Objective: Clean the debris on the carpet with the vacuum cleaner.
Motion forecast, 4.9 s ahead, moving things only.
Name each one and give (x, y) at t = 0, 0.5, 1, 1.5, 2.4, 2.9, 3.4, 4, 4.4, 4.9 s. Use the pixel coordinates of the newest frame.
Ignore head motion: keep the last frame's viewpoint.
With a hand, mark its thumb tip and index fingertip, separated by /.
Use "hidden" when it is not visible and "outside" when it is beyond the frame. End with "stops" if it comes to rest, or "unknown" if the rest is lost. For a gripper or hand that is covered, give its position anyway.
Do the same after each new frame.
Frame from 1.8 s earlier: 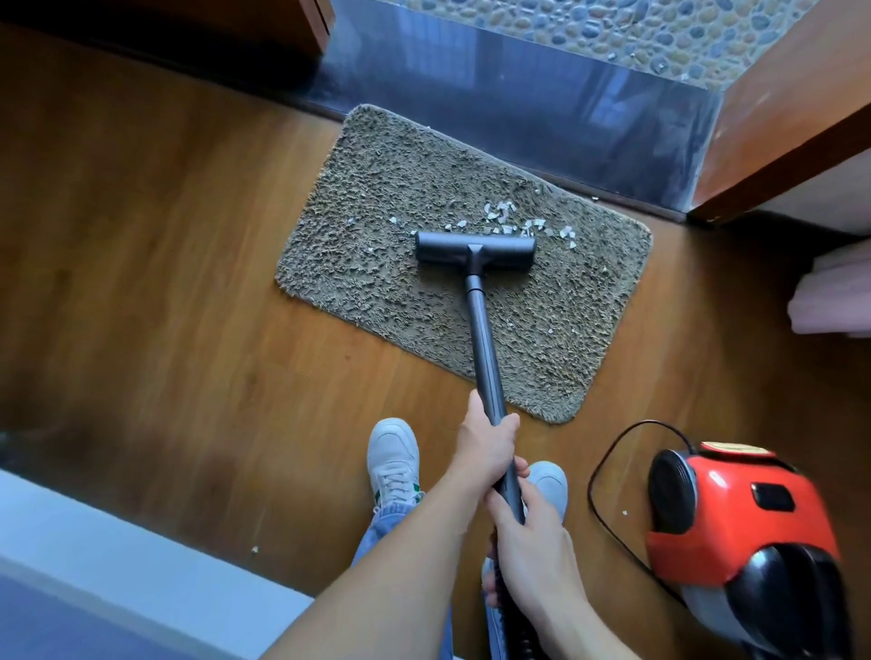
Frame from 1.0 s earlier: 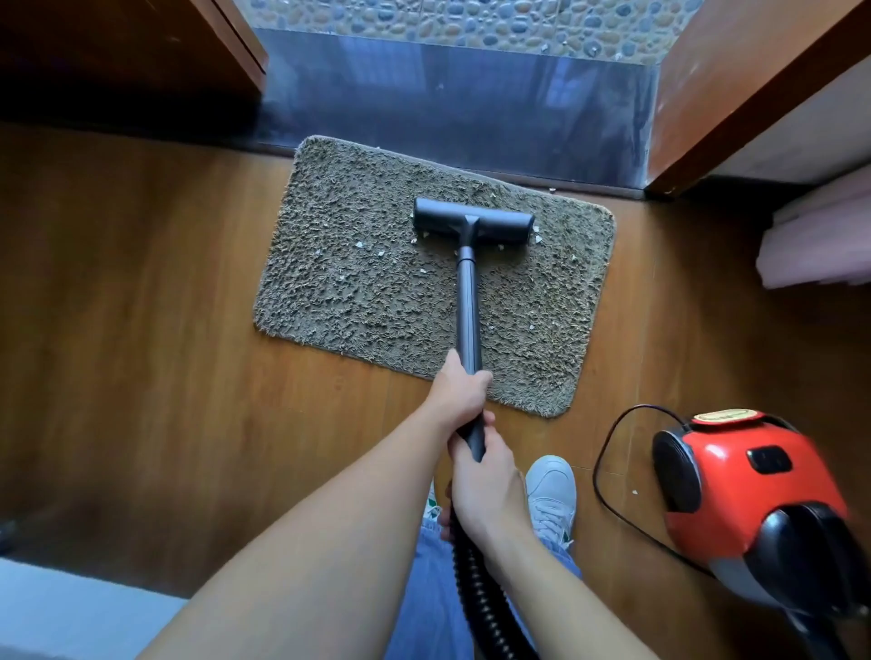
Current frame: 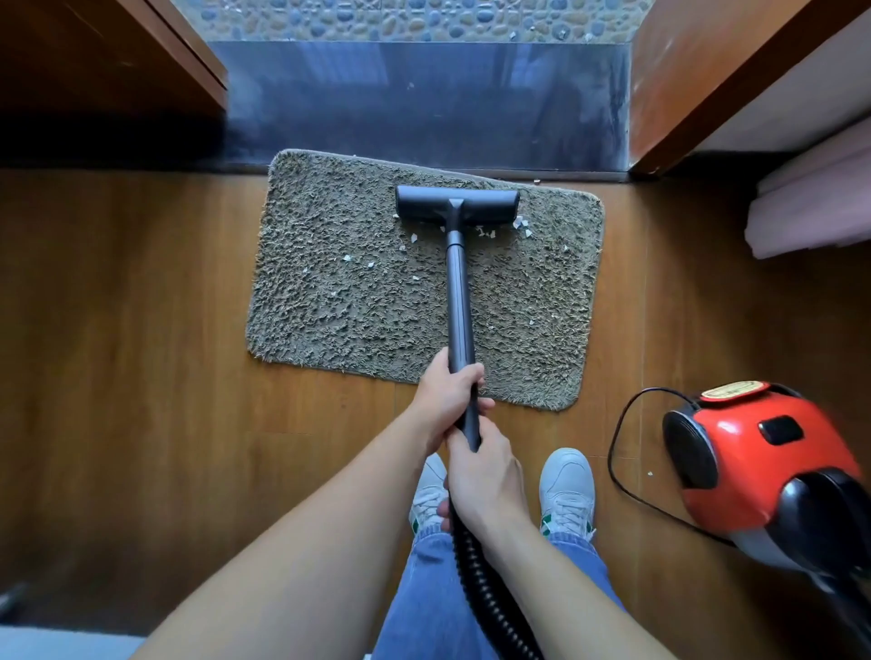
black vacuum wand with floor nozzle: (460, 302) (513, 363) (532, 310) (539, 361) (518, 364) (505, 305) (500, 308) (498, 319) (514, 276) (555, 267)
left hand: (479, 370)/(475, 366) (525, 446)/(518, 435) (539, 383)/(530, 362) (553, 444)/(531, 415) (538, 444)/(513, 424) (518, 372)/(503, 359) (514, 378)/(497, 361) (513, 391)/(490, 368) (523, 341)/(510, 333) (558, 333)/(546, 323)
right hand: (452, 426)/(443, 434) (503, 505)/(506, 474) (516, 435)/(505, 444) (545, 506)/(545, 469) (535, 507)/(525, 480) (512, 428)/(498, 436) (505, 433)/(493, 439) (497, 445)/(483, 447) (502, 384)/(487, 403) (542, 366)/(524, 388)

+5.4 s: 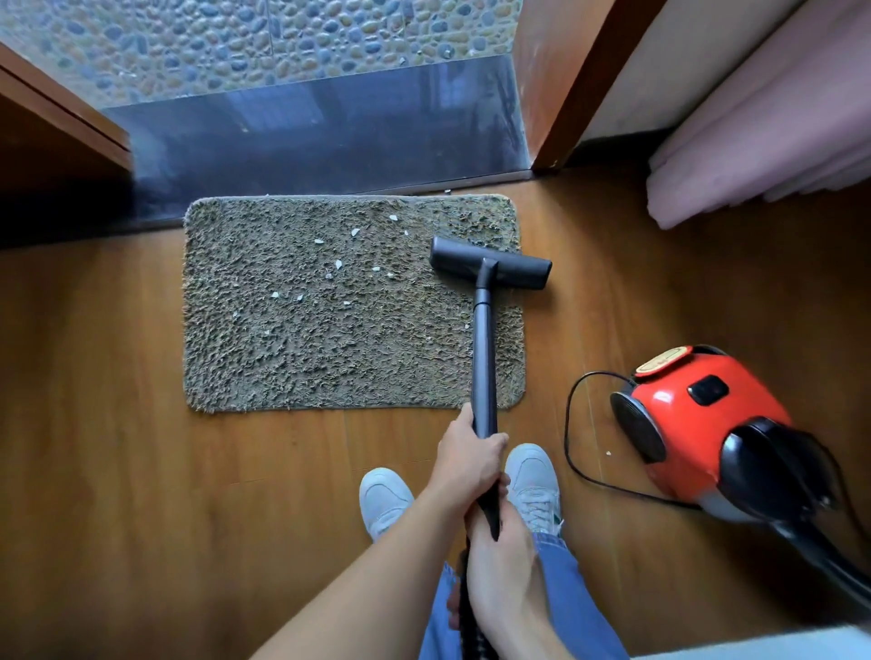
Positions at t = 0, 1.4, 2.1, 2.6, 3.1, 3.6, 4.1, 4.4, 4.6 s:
black vacuum wand with floor nozzle: (483, 365) (462, 267) (414, 318) (401, 331) (387, 368) (372, 306) (384, 374) (364, 331) (349, 307)
left hand: (498, 441)/(489, 428) (482, 335)/(472, 332) (445, 382)/(440, 376) (439, 391)/(431, 386) (430, 428)/(421, 421) (409, 362)/(400, 359) (434, 435)/(422, 427) (409, 386)/(399, 383) (398, 361)/(385, 360)
right hand: (477, 494)/(473, 479) (469, 372)/(458, 392) (418, 435)/(433, 422) (408, 451)/(420, 455) (395, 498)/(413, 486) (384, 416)/(388, 432) (407, 505)/(421, 491) (396, 448)/(395, 459) (375, 417)/(378, 440)

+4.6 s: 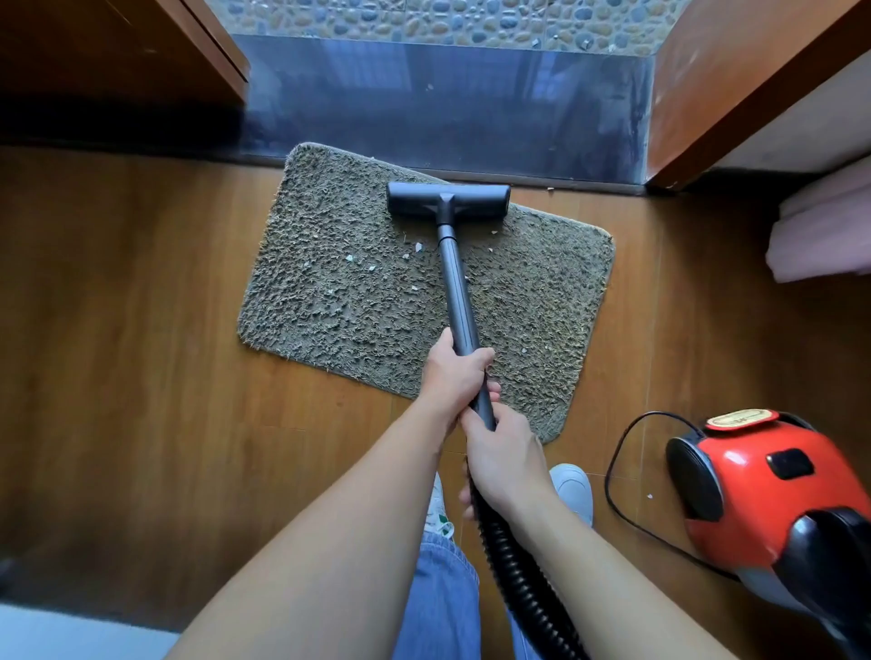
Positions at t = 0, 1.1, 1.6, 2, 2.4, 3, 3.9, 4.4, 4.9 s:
black vacuum wand with floor nozzle: (457, 290) (405, 313) (451, 396) (399, 353) (359, 351) (311, 353) (302, 365) (298, 356) (309, 376)
left hand: (488, 355)/(473, 351) (452, 375)/(434, 369) (512, 470)/(491, 468) (461, 415)/(441, 415) (426, 410)/(409, 411) (377, 409)/(364, 414) (369, 425)/(359, 427) (365, 411)/(356, 414) (371, 435)/(361, 439)
right hand: (467, 408)/(464, 431) (432, 443)/(440, 441) (510, 564)/(511, 566) (448, 490)/(459, 505) (410, 487)/(423, 505) (359, 483)/(374, 490) (337, 504)/(358, 509) (332, 486)/(355, 503) (351, 519)/(364, 528)

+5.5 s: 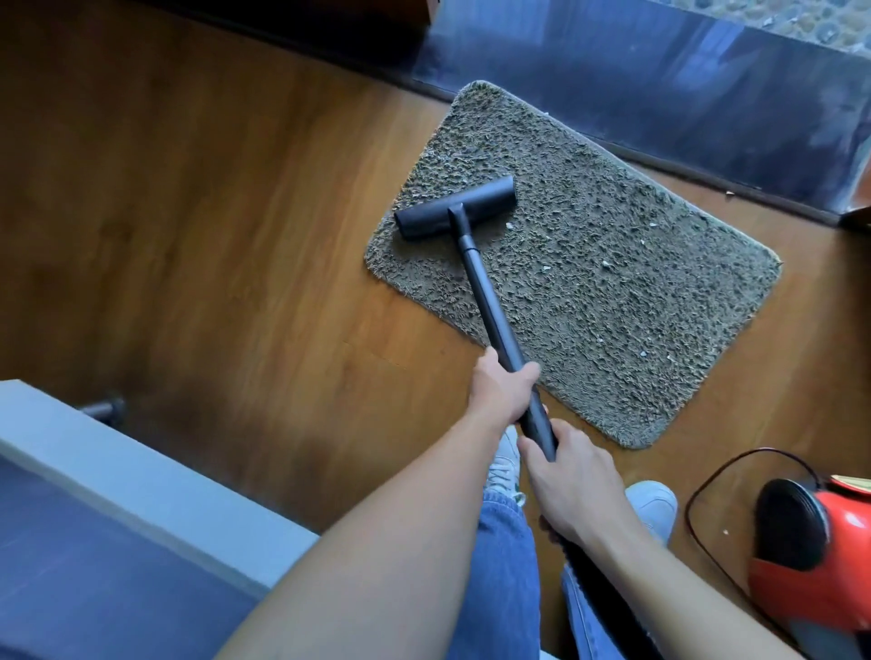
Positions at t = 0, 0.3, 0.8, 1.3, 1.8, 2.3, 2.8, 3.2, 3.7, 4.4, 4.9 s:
black vacuum wand with floor nozzle: (487, 301) (522, 363) (488, 302) (531, 373) (479, 293) (550, 353) (532, 284) (531, 298) (536, 349) (521, 302) (563, 382)
left hand: (543, 368)/(517, 370) (582, 441)/(558, 440) (538, 370)/(513, 372) (591, 443)/(563, 442) (531, 356)/(506, 360) (605, 439)/(573, 420) (575, 359)/(550, 357) (583, 368)/(556, 369) (577, 421)/(552, 418) (560, 372)/(532, 371) (615, 452)/(586, 456)
right hand: (525, 438)/(535, 455) (576, 527)/(576, 514) (517, 436)/(524, 450) (589, 523)/(607, 550) (509, 422)/(517, 435) (581, 522)/(581, 496) (548, 425)/(553, 441) (557, 436)/(564, 457) (572, 504)/(575, 529) (542, 443)/(553, 476) (608, 535)/(608, 545)

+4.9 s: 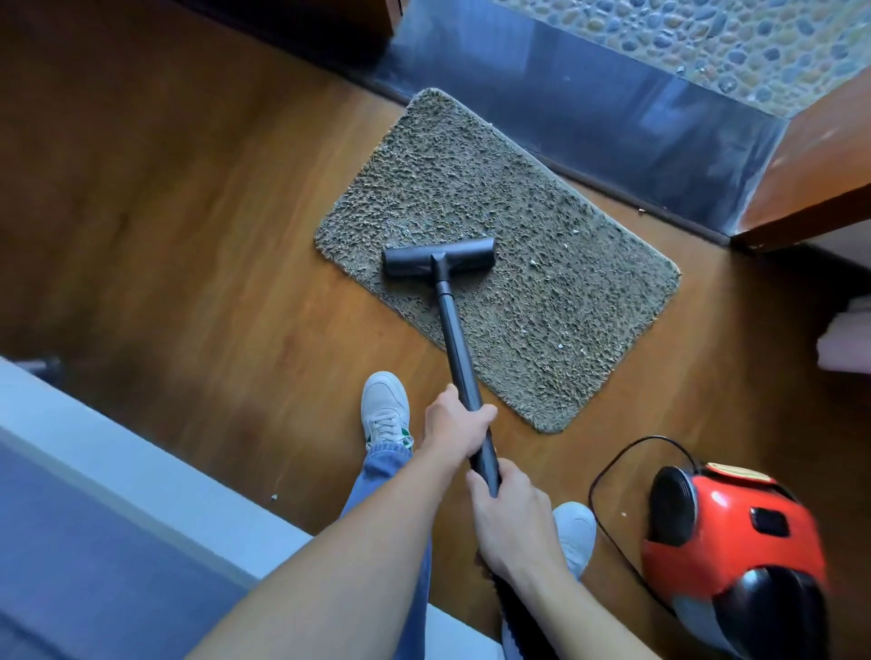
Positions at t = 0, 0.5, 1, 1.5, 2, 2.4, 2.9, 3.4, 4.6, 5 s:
black vacuum wand with floor nozzle: (456, 343) (519, 387) (503, 330) (558, 411) (572, 333) (563, 362) (587, 302) (602, 323) (573, 337) (559, 347)
left hand: (496, 408)/(474, 412) (559, 451)/(538, 450) (535, 393)/(515, 388) (596, 501)/(578, 497) (592, 405)/(567, 399) (583, 447)/(558, 442) (579, 376)/(559, 371) (597, 396)/(577, 391) (572, 414)/(552, 413) (549, 422)/(533, 418)
right hand: (473, 470)/(475, 482) (558, 531)/(557, 538) (519, 442)/(516, 457) (587, 574)/(585, 581) (564, 451)/(558, 459) (559, 500)/(554, 514) (545, 405)/(533, 422) (569, 431)/(555, 443) (556, 457)/(547, 462) (538, 465)/(523, 467)

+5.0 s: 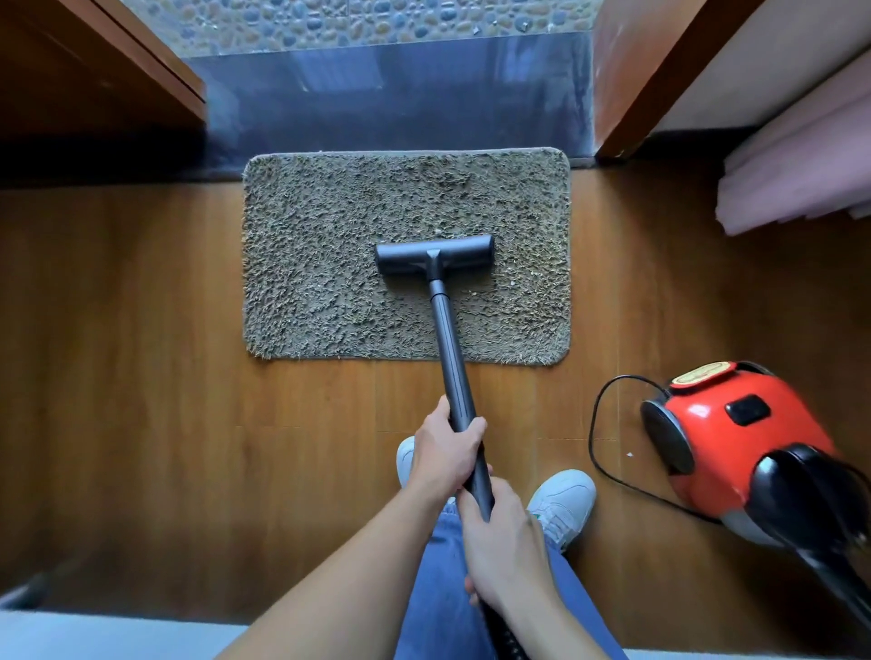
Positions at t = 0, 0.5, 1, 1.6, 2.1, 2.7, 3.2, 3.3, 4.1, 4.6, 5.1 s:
black vacuum wand with floor nozzle: (450, 351) (443, 299) (450, 370) (446, 300) (437, 374) (395, 376) (388, 384) (395, 373) (379, 389) (423, 351) (397, 381)
left hand: (480, 424)/(466, 426) (476, 363)/(462, 364) (484, 448)/(469, 448) (482, 362)/(465, 363) (478, 458)/(460, 455) (382, 455)/(367, 442) (371, 457)/(354, 445) (379, 443)/(361, 429) (356, 466)/(343, 451) (402, 416)/(388, 400) (367, 456)/(351, 441)
right hand: (459, 486)/(463, 486) (453, 415)/(451, 439) (466, 512)/(464, 521) (452, 413)/(455, 442) (447, 520)/(448, 547) (309, 500)/(290, 525) (306, 507)/(291, 522) (317, 491)/(303, 507) (289, 509)/(282, 515) (339, 454)/(325, 469) (304, 499)/(289, 508)

